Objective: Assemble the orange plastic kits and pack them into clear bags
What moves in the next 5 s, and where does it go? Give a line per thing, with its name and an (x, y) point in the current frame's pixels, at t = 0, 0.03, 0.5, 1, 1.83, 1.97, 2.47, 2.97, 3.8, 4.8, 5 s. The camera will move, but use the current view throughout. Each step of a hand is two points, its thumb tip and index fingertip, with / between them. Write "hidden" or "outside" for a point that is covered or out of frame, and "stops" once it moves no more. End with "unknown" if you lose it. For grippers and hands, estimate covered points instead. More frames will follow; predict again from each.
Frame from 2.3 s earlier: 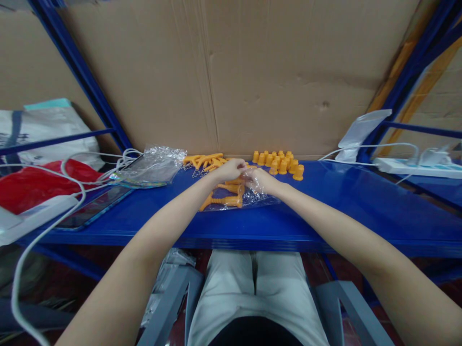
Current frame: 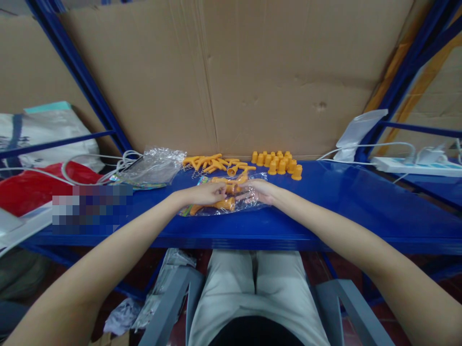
clear plastic bag with colorful header: (227, 198) (227, 198) (221, 197) (216, 194) (229, 188) (232, 188) stops
assembled orange plastic toy: (231, 186) (231, 186) (224, 185) (219, 182) (232, 179) (237, 178) stops
assembled orange plastic toy: (244, 167) (244, 167) (244, 167) (243, 175) (271, 164) (275, 177) (261, 182) (253, 183) (244, 189) (235, 183) (234, 183)
left hand: (225, 197)/(222, 198) (224, 197)/(221, 198) (212, 197)/(211, 198) (207, 195)/(205, 195) (222, 190)/(221, 191) (227, 189)/(227, 190) (219, 172)/(220, 173) unknown
right hand: (236, 187)/(236, 187) (236, 187)/(236, 187) (254, 169)/(249, 167) (248, 175)/(240, 176) (270, 172)/(264, 166) (276, 183)/(273, 179) (261, 187)/(262, 187) (252, 185)/(250, 184) (261, 186)/(266, 190) (255, 186)/(260, 186) (258, 184)/(260, 184)

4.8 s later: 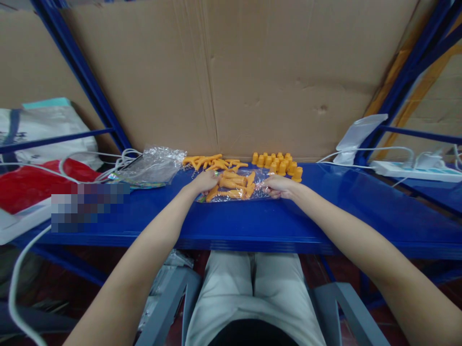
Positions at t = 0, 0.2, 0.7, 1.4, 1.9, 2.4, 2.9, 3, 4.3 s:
assembled orange plastic toy: (235, 163) (235, 163) (235, 163) (235, 163) (235, 164) (232, 168) (243, 134) (253, 140) (247, 184)
right hand: (255, 187)/(260, 187) (258, 186)/(260, 185) (253, 189)/(253, 191) (249, 167)/(236, 164) (243, 170)/(232, 167) (234, 176)/(226, 170) (242, 141)/(238, 132) (249, 144)/(244, 136) (247, 187)/(242, 185)

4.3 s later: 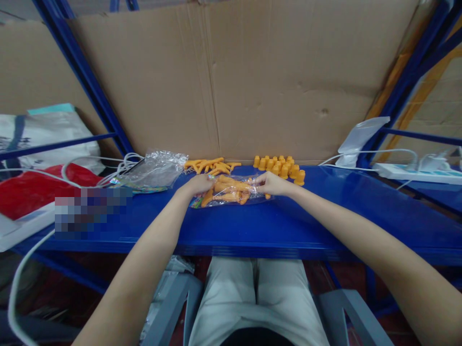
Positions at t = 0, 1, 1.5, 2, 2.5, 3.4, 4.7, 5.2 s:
clear plastic bag with colorful header: (230, 191) (232, 192) (232, 192) (231, 192) (234, 191) (239, 201) (250, 201) (252, 202)
assembled orange plastic toy: (250, 188) (239, 193) (236, 191) (235, 191) hidden hidden hidden hidden
left hand: (216, 181)/(211, 193) (217, 176)/(216, 190) (217, 175)/(216, 189) (225, 176)/(217, 187) (232, 183)/(227, 181) (228, 178)/(228, 182) (236, 182)/(239, 175) (234, 185)/(236, 182)
right hand: (249, 190)/(244, 189) (254, 190)/(256, 190) (251, 187)/(252, 186) (251, 195)/(253, 192) (258, 183)/(258, 193) unknown

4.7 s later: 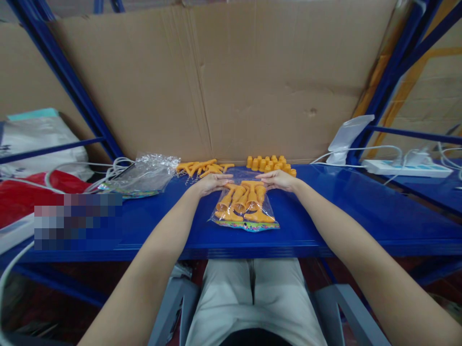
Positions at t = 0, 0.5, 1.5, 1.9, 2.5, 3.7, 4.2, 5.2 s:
left hand: (229, 183)/(232, 177) (227, 187)/(229, 184) (222, 183)/(226, 187) (243, 180)/(249, 177) (240, 183)/(246, 182) (241, 178)/(235, 180) (240, 175)/(239, 178) (244, 184)/(246, 180)

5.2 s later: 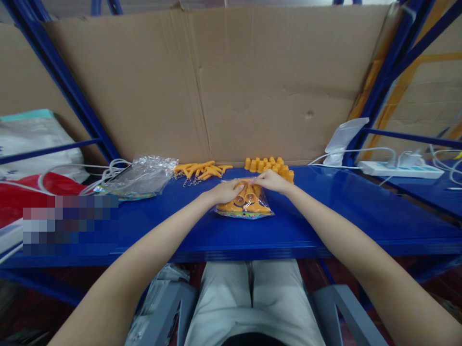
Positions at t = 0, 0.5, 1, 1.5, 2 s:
clear plastic bag with colorful header: (244, 199) (242, 199) (241, 200) (241, 208) (242, 205)
left hand: (243, 185)/(244, 181) (242, 185)/(242, 180) (236, 184)/(237, 181) (236, 187)/(237, 192) (225, 171)/(230, 176)
right hand: (248, 181)/(252, 188) (257, 171)/(254, 176) (234, 173)/(242, 173) (243, 189)/(248, 188) (252, 183)/(247, 184)

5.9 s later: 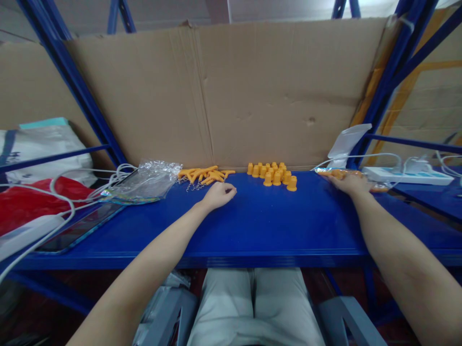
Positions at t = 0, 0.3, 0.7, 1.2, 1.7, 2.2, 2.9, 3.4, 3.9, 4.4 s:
orange plastic piece with metal spring: hidden hidden hidden (183, 175) (186, 175) (204, 171) (232, 192) (227, 191) (228, 190) (231, 186)
left hand: (235, 190)/(235, 197) (235, 190)/(235, 197) (232, 189)/(235, 194) (198, 182)/(187, 175) (192, 180)/(192, 177) (205, 170)/(209, 168) (237, 193)/(242, 191) (221, 196)/(221, 195) (220, 195)/(222, 194) (228, 192)/(227, 185)

